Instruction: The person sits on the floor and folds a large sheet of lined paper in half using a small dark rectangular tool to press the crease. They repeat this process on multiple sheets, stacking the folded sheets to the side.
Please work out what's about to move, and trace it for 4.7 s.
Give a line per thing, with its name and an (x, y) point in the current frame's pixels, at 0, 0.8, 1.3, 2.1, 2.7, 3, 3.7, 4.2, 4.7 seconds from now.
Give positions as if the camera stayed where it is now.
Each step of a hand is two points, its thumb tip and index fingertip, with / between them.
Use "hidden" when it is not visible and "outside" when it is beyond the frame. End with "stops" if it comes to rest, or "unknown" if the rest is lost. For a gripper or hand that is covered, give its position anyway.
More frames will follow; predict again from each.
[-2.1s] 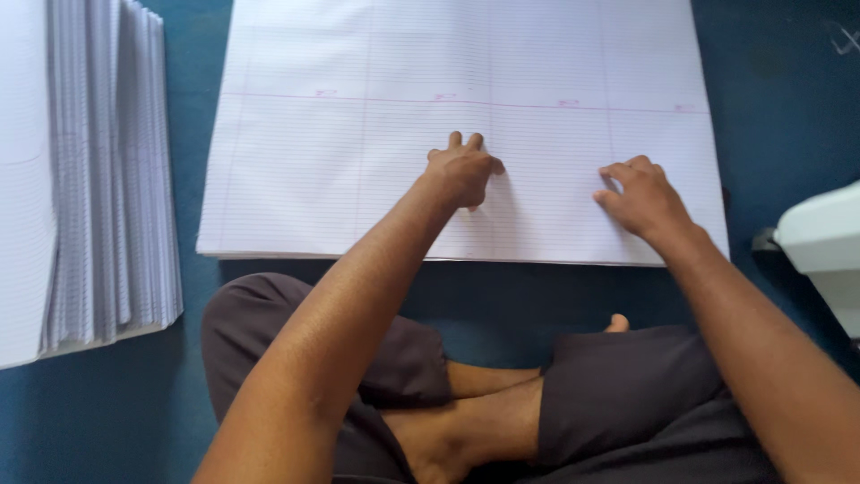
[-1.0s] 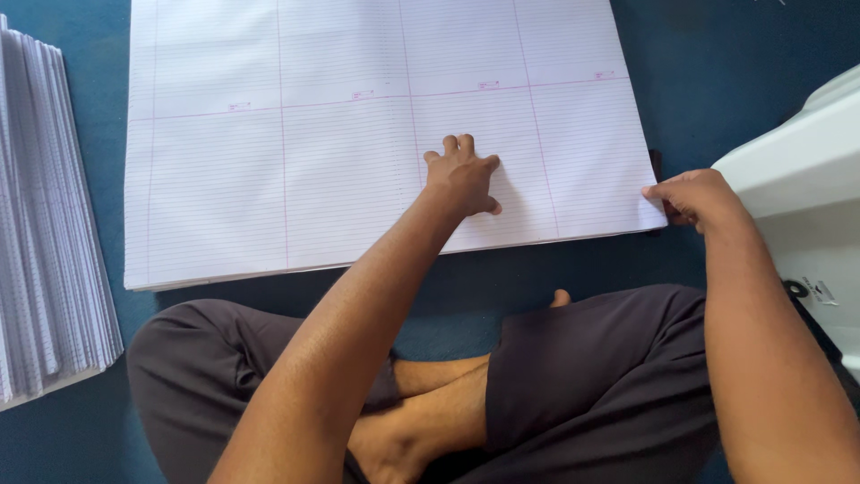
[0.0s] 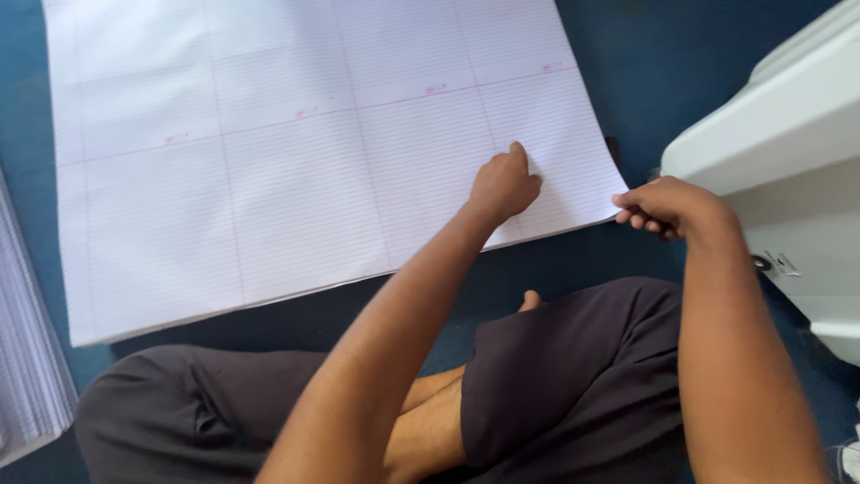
bunch of large lined paper sheets: (352, 109) (368, 102) stops
left hand: (538, 177)/(516, 150) (530, 74)/(526, 87) (502, 45)/(505, 61) (560, 37)/(514, 35) (551, 65)/(536, 21) (568, 45)/(542, 41) (567, 50)/(544, 38) (561, 55)/(544, 38) (551, 62)/(540, 23)
right hand: (616, 198)/(627, 219) (595, 207)/(611, 216) (597, 208)/(619, 213) (593, 204)/(614, 211) stops

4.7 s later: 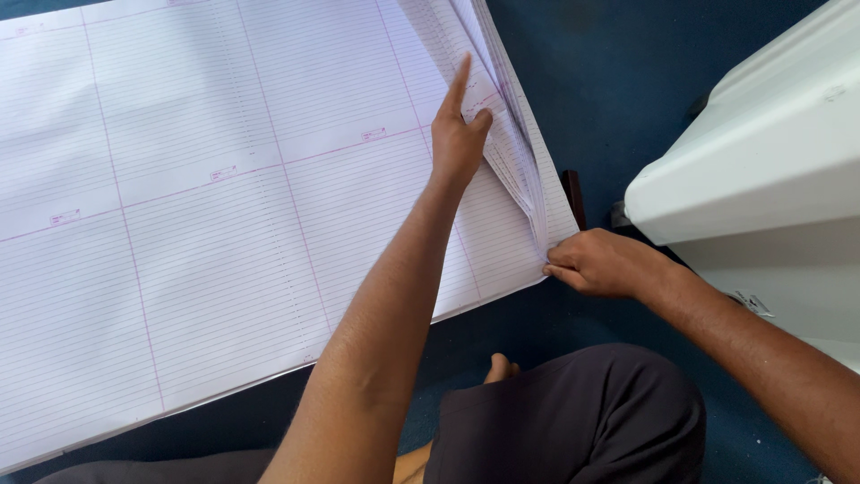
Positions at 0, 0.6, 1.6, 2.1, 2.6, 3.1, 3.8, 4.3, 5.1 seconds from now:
bunch of large lined paper sheets: (282, 164) (282, 164) (281, 166) (282, 167) (283, 168) (284, 171) (269, 181) (264, 180) (243, 190)
left hand: (487, 111)/(470, 66) (499, 96)/(491, 89) (473, 87)/(433, 66) (563, 267)/(548, 182) (548, 306)/(523, 201) (581, 313)/(552, 288) (242, 347)/(263, 331) (182, 364)/(206, 340) outside
right hand: (546, 273)/(568, 278) (548, 272)/(568, 277) (527, 171)/(550, 157) (574, 145)/(552, 164) (580, 154)/(561, 171) (568, 198)/(565, 170) (567, 205)/(567, 174) (555, 215)/(565, 175) (559, 193)/(565, 185)

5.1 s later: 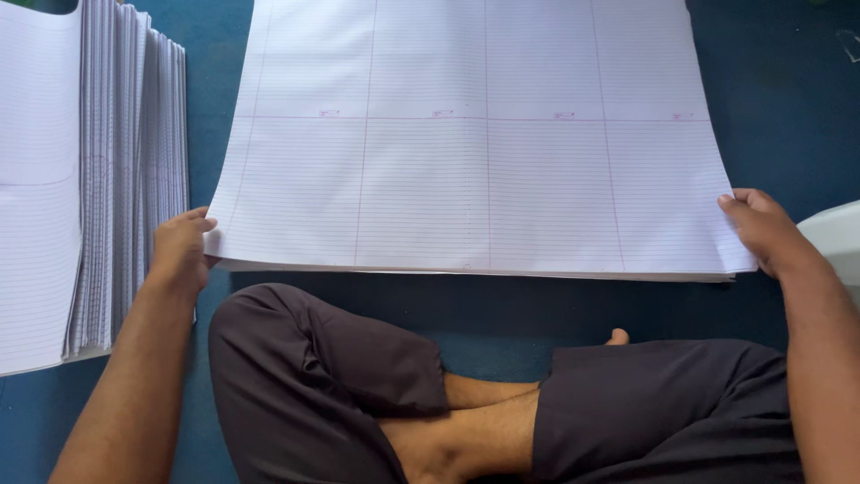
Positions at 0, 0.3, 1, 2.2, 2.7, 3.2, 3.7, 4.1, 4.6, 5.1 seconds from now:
bunch of large lined paper sheets: (484, 118) (481, 116) (477, 111) (517, 106) (581, 107) (523, 106) (500, 101) (479, 101) (473, 100) (472, 105)
left hand: (211, 223)/(216, 208) (218, 228)/(220, 207) (235, 131)/(236, 138) (274, 124)/(272, 126) (347, 121)/(343, 125) (358, 125)/(359, 134) (366, 119)/(369, 124) (394, 121)/(384, 123) (370, 124)/(362, 121) (358, 125)/(351, 122)
right hand: (721, 199)/(724, 199) (711, 208)/(728, 196) (714, 133)/(711, 137) (734, 94)/(742, 111) (738, 61)/(754, 69) (549, 107)/(558, 108) (438, 138)/(445, 143) (391, 137)/(398, 142) (477, 116)/(485, 111) (553, 117)/(585, 94)

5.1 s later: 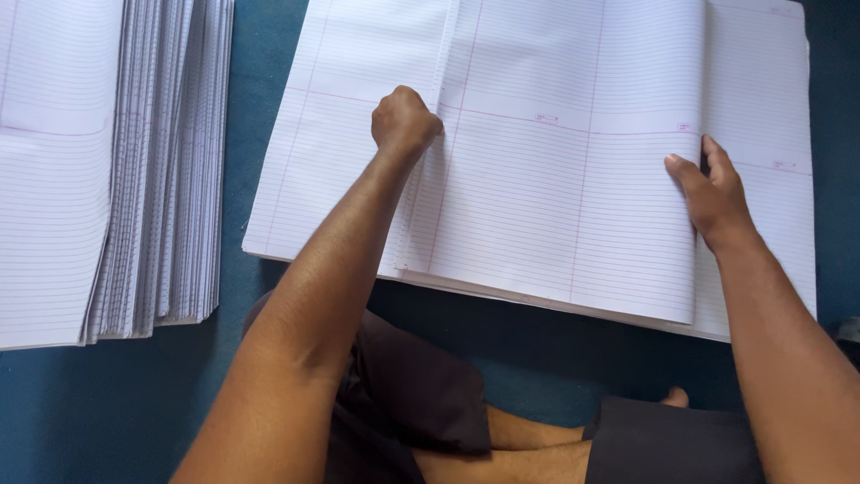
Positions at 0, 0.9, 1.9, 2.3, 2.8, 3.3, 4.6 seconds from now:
left hand: (432, 129)/(425, 123) (431, 131)/(405, 95) (415, 131)/(415, 120) (418, 128)/(412, 108) (428, 130)/(406, 107) (419, 130)/(411, 107) (504, 154)/(544, 127)
right hand: (667, 162)/(703, 138) (696, 146)/(711, 127) (671, 162)/(703, 128) (666, 163)/(701, 131) (673, 164)/(701, 135) (662, 164)/(696, 133) (812, 263)/(833, 243)

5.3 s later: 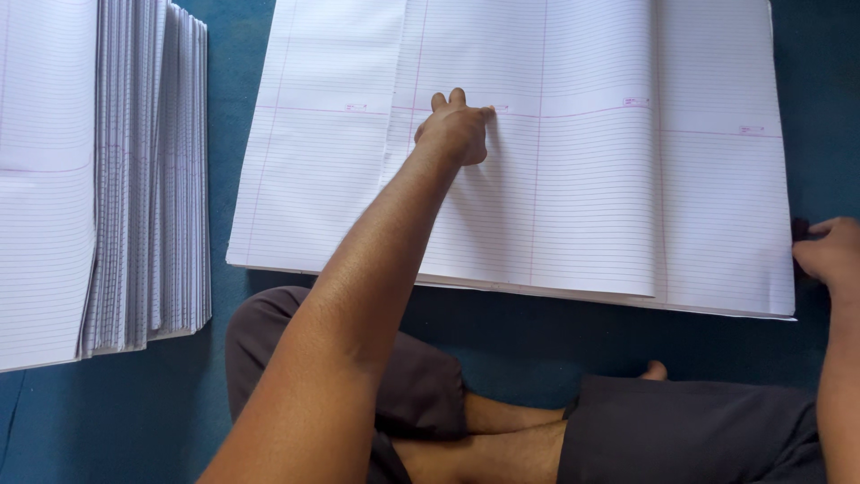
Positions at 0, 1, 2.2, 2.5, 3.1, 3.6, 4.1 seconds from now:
bunch of large lined paper sheets: (529, 116) (525, 117) (522, 102) (523, 97) (522, 96) (522, 106) (523, 116)
dark rectangular creasing tool: (801, 235) (636, 201) (653, 24) outside outside (642, 24) (639, 137)
left hand: (458, 148)/(493, 111) (497, 177)/(489, 113) (496, 158)/(507, 83) (496, 151)/(507, 78) (494, 150)/(504, 78) (491, 158)/(504, 85) (493, 173)/(499, 96)
right hand: (785, 233)/(817, 217) (645, 212)/(614, 203) (640, 27)/(638, 32) outside outside (646, 48)/(632, 25) (650, 156)/(621, 135)

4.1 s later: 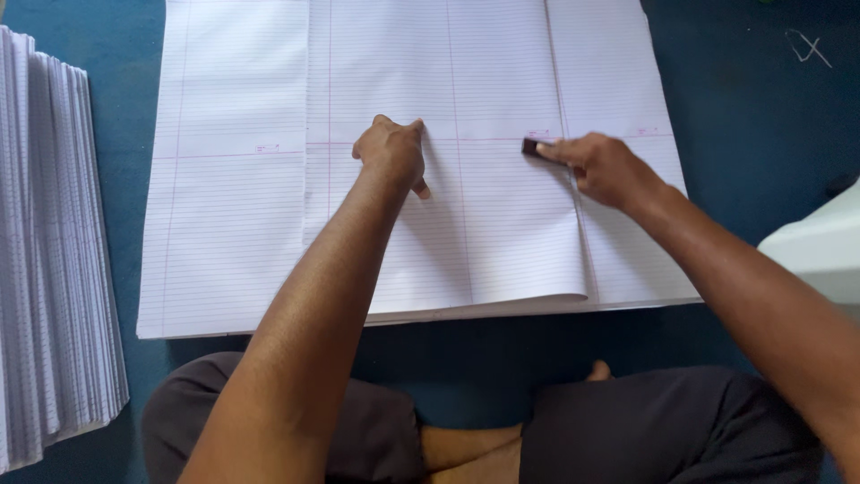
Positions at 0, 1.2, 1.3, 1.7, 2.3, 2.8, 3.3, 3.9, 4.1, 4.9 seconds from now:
bunch of large lined paper sheets: (443, 140) (443, 149) (443, 150) (441, 149) (438, 150) (430, 158) (387, 161) (379, 153) (372, 154) (358, 155)
dark rectangular creasing tool: (554, 153) (587, 310) (594, 283) (648, 212) hidden hidden (647, 216) stops
left hand: (422, 200)/(418, 122) (420, 207)/(393, 159) (406, 198)/(384, 158) (319, 185)/(303, 179) (305, 189)/(305, 186) (306, 198)/(305, 187) (302, 185)/(300, 177) (305, 180)/(299, 180) (311, 179)/(296, 181) (301, 186)/(294, 180)
right hand: (568, 167)/(539, 149) (606, 320)/(576, 300) (617, 298)/(591, 273) (648, 222)/(648, 197) (552, 185)/(571, 168) (505, 145)/(526, 130) (376, 157)/(416, 129) (419, 163)/(455, 112) (391, 169)/(431, 111) (354, 180)/(396, 114)

